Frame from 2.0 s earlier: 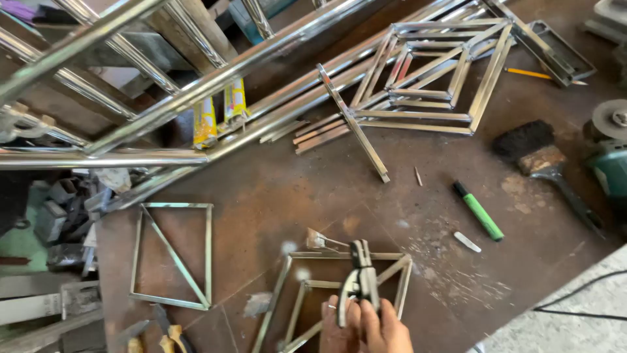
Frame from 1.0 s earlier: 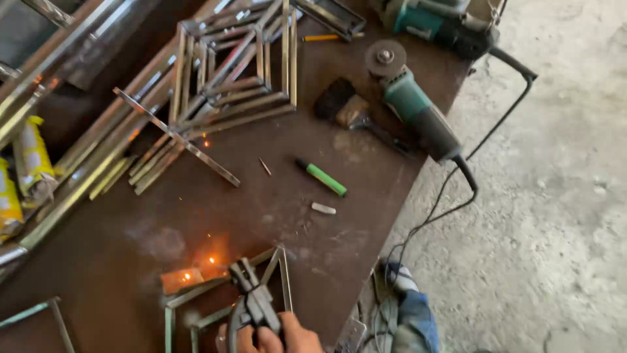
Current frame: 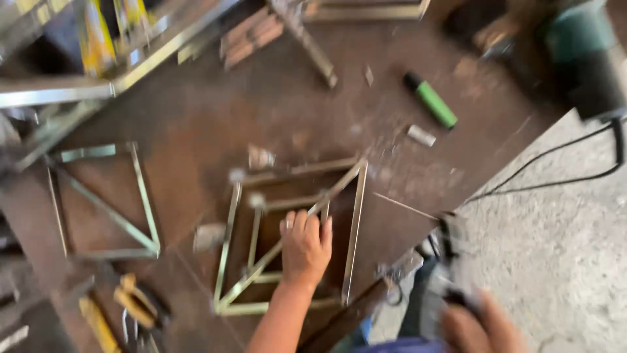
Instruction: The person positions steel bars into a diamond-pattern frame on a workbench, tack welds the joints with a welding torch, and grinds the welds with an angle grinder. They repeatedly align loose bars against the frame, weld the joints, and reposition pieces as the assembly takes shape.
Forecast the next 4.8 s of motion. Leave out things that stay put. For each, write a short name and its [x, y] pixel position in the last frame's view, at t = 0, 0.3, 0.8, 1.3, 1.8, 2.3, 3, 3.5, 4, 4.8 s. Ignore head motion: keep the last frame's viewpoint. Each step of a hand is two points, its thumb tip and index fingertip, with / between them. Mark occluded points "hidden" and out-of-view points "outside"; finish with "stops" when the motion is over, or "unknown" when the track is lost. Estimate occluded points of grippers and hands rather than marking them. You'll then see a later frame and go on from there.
black welding electrode holder: [455, 279] [387, 274] [385, 281] [383, 278] [384, 275] [385, 274] [386, 273] [383, 273] [389, 274] [419, 304]
left hand: [328, 221]/[319, 228] [326, 219]/[318, 226] [326, 217]/[318, 224] [327, 215]/[319, 222] [328, 215]/[319, 221] [327, 224]/[321, 213] [325, 212]/[319, 220] [326, 214]/[319, 220] [324, 219]/[317, 220] [298, 230]/[292, 242]
right hand: [456, 316]/[451, 302] [381, 299]/[392, 283] [384, 301]/[395, 286] [385, 298]/[394, 284] [387, 293]/[395, 284] [384, 287]/[391, 279] [385, 292]/[398, 283] [384, 288]/[394, 284] [384, 294]/[395, 283] [419, 321]/[430, 316]

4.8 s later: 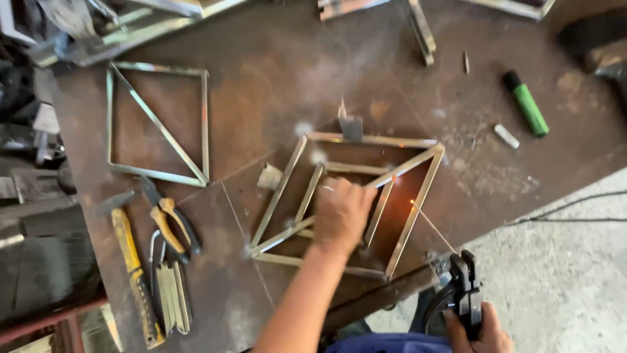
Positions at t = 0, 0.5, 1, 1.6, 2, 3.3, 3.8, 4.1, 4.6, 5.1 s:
black welding electrode holder: [468, 297] [442, 324] [458, 319] [438, 329] [434, 328] [531, 151] stops
teal angle grinder: hidden hidden hidden hidden hidden hidden hidden hidden [600, 339] [571, 338]
short steel bar: [308, 234] [308, 234] [322, 224] [321, 227] [322, 226] [326, 253] [326, 253] [326, 253] [326, 253] [358, 249]
left hand: [369, 188]/[359, 198] [331, 235]/[325, 228] [341, 236]/[337, 220] [336, 235]/[340, 225] [335, 238]/[345, 222] [316, 267]/[309, 252] [358, 276]/[349, 263] outside outside [355, 237]/[355, 235]
right hand: [453, 317]/[466, 315] [430, 346]/[447, 335] [440, 341]/[459, 337] [426, 351]/[443, 342] [425, 351]/[439, 340] unknown

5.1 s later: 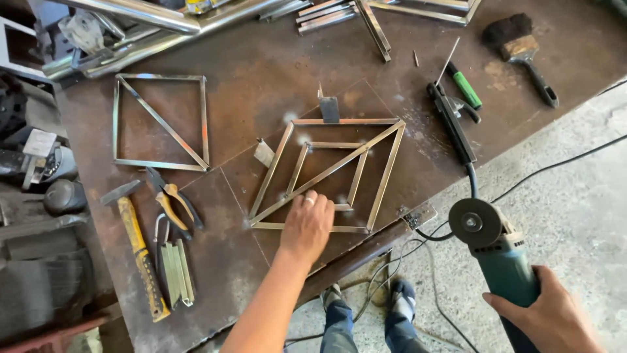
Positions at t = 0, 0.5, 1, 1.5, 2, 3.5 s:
teal angle grinder: [506, 275] [497, 268] [491, 258] [491, 252] [494, 252] [490, 248]
short steel bar: [328, 206] [418, 240] [426, 238] [429, 240] [425, 242] [422, 242]
left hand: [327, 212]/[326, 211] [400, 245]/[401, 236] [407, 245]/[405, 241] stops
right hand: [490, 300]/[526, 278] [496, 303]/[514, 261] [500, 286]/[509, 247] [503, 280]/[507, 242] [504, 275]/[504, 238] [501, 273]/[500, 239]

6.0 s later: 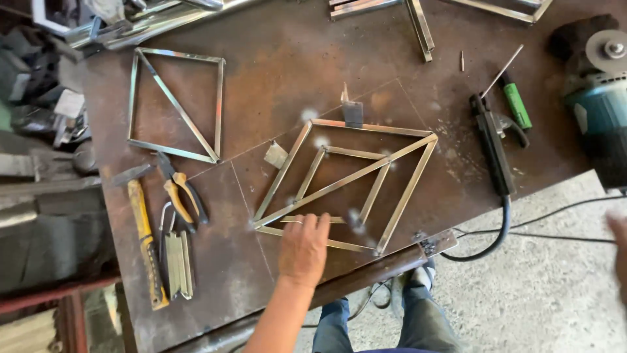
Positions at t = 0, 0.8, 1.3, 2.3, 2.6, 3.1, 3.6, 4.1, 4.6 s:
left hand: [322, 230]/[324, 214] [325, 235]/[330, 218] [329, 231]/[330, 215] [327, 229]/[336, 219] [328, 229]/[332, 218] [329, 222]/[337, 220] [338, 220]/[348, 201] [337, 227]/[362, 203] [337, 226]/[363, 204]
right hand: [616, 219]/[600, 221] [423, 300]/[431, 293] [412, 284]/[419, 277] [365, 217]/[371, 216] [362, 217]/[369, 215] [365, 216]/[369, 214] [362, 215]/[376, 220] [376, 207]/[395, 209] [399, 210]/[386, 132]

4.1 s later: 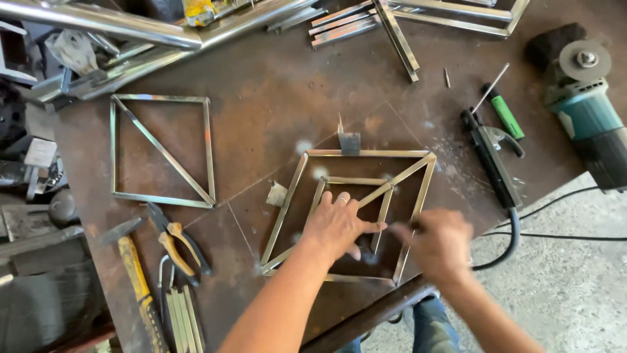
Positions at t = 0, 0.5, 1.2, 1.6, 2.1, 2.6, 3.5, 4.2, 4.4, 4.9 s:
black welding electrode holder: [490, 159] [490, 159] [497, 148] [460, 316] [411, 333] [404, 337] hidden [403, 339] [381, 345] [359, 318]
short steel bar: hidden hidden hidden [357, 237] [359, 239] [360, 239] hidden [349, 247] stops
left hand: [356, 256]/[378, 227] [357, 256]/[379, 227] [356, 250]/[383, 217] [358, 244]/[382, 211] [358, 246]/[382, 214] [358, 246]/[382, 214] [352, 241]/[382, 215] [360, 253]/[383, 217] [359, 254]/[383, 221] [354, 259]/[382, 223]
right hand: [394, 229]/[414, 229] [418, 229]/[393, 151] [499, 180]/[520, 184] [444, 339]/[454, 327] [418, 350]/outside outside outside [412, 343]/[416, 336] [403, 330]/[404, 322] [370, 347]/[369, 326]

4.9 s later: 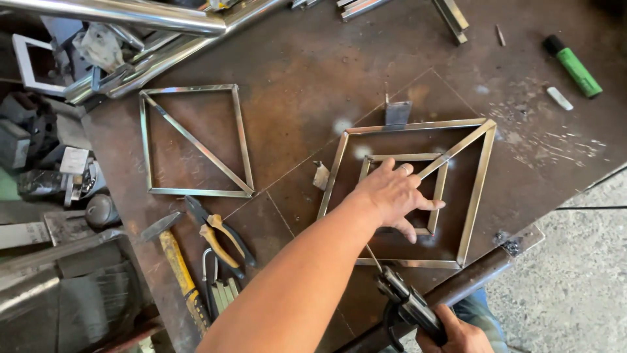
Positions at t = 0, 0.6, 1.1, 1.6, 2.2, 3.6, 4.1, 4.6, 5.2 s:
black welding electrode holder: [413, 305] [408, 306] [408, 304] [412, 299] [413, 305] hidden hidden [584, 260] [614, 188]
left hand: [410, 243]/[439, 203] [409, 243]/[436, 203] [409, 242]/[437, 203] [412, 241]/[439, 201] [409, 242]/[436, 205] [416, 283]/[407, 279] [370, 265]/[379, 268] [392, 257]/[390, 265] [370, 281]/[296, 253]

